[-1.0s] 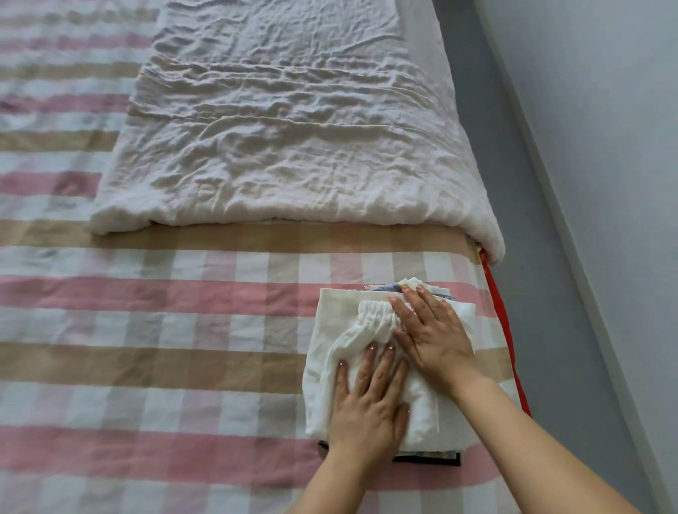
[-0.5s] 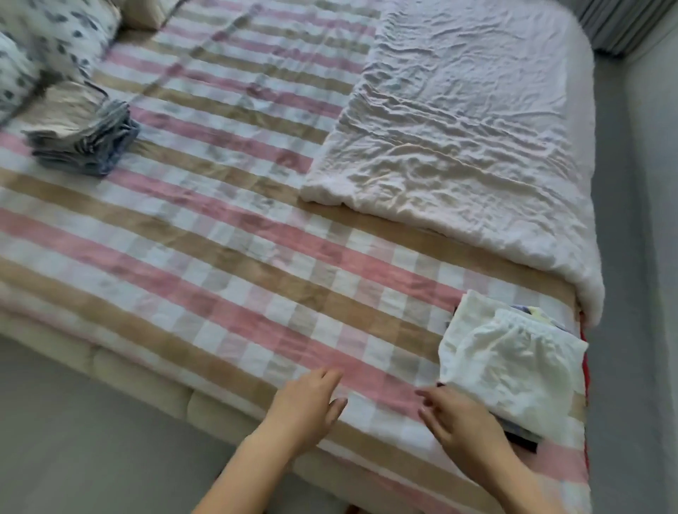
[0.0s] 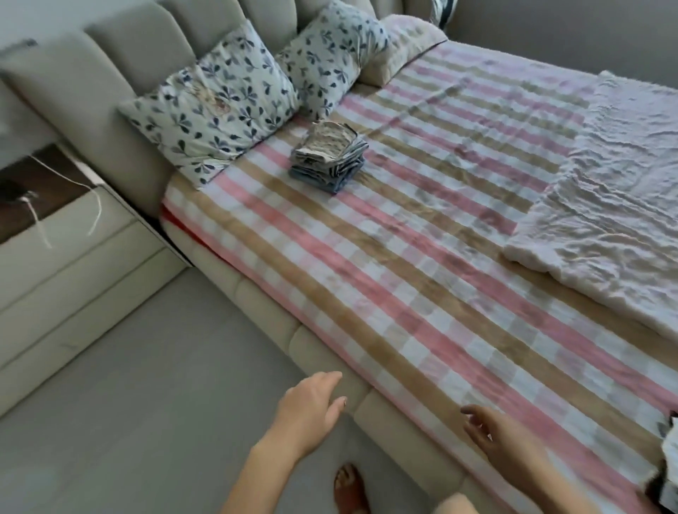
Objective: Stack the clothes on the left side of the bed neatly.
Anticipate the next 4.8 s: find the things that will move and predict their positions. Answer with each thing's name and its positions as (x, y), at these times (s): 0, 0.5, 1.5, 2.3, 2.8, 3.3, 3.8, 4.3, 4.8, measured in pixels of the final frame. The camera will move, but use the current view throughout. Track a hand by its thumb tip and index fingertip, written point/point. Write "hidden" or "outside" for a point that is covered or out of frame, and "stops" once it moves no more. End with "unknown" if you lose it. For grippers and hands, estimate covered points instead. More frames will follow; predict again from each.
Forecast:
stack of folded clothes with beige patterned top: (328, 155) (328, 155) (328, 155) (329, 155) (326, 153) (275, 181) (234, 154) (200, 169) (192, 336)
left hand: (345, 389)/(343, 362) (271, 347)/(277, 332) (264, 162)/(273, 162) (322, 143)/(310, 146) (318, 139)/(322, 150) (264, 164)/(271, 175) (220, 125)/(239, 145) (196, 127)/(229, 151) (216, 283)/(254, 298)
right hand: (461, 421)/(454, 406) (378, 318)/(379, 313) (279, 170)/(285, 171) (340, 146)/(365, 165) (334, 148)/(340, 158) (283, 174)/(292, 186) (240, 141)/(267, 170) (193, 173)/(216, 189) (139, 365)/(196, 387)

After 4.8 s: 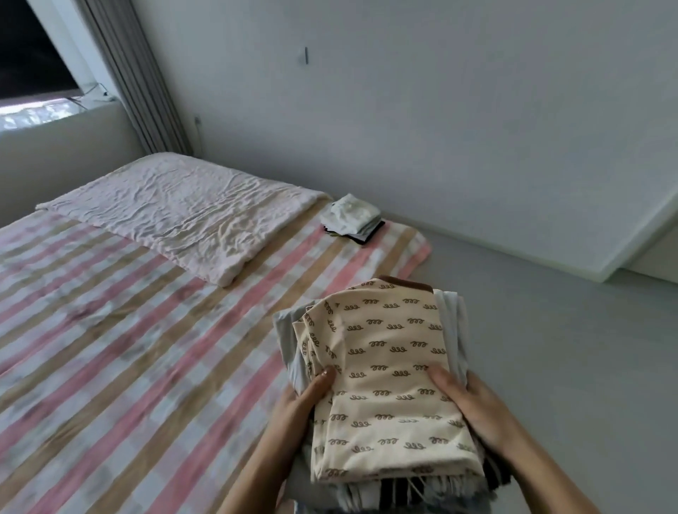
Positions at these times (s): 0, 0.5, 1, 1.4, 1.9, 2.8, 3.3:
stack of folded clothes with beige patterned top: (386, 390) (439, 261) (376, 187) (345, 179) (320, 218) (312, 255) (313, 253)
left hand: (338, 374)/(335, 365) (404, 259)/(392, 267) (348, 196)/(345, 205) (327, 190)/(317, 205) (308, 225)/(303, 241) (300, 253)/(283, 272) (334, 253)/(327, 253)
right hand: (427, 361)/(418, 363) (464, 247)/(458, 263) (398, 175)/(393, 191) (356, 167)/(351, 178) (324, 199)/(321, 214) (317, 244)/(318, 244) (297, 241)/(286, 237)

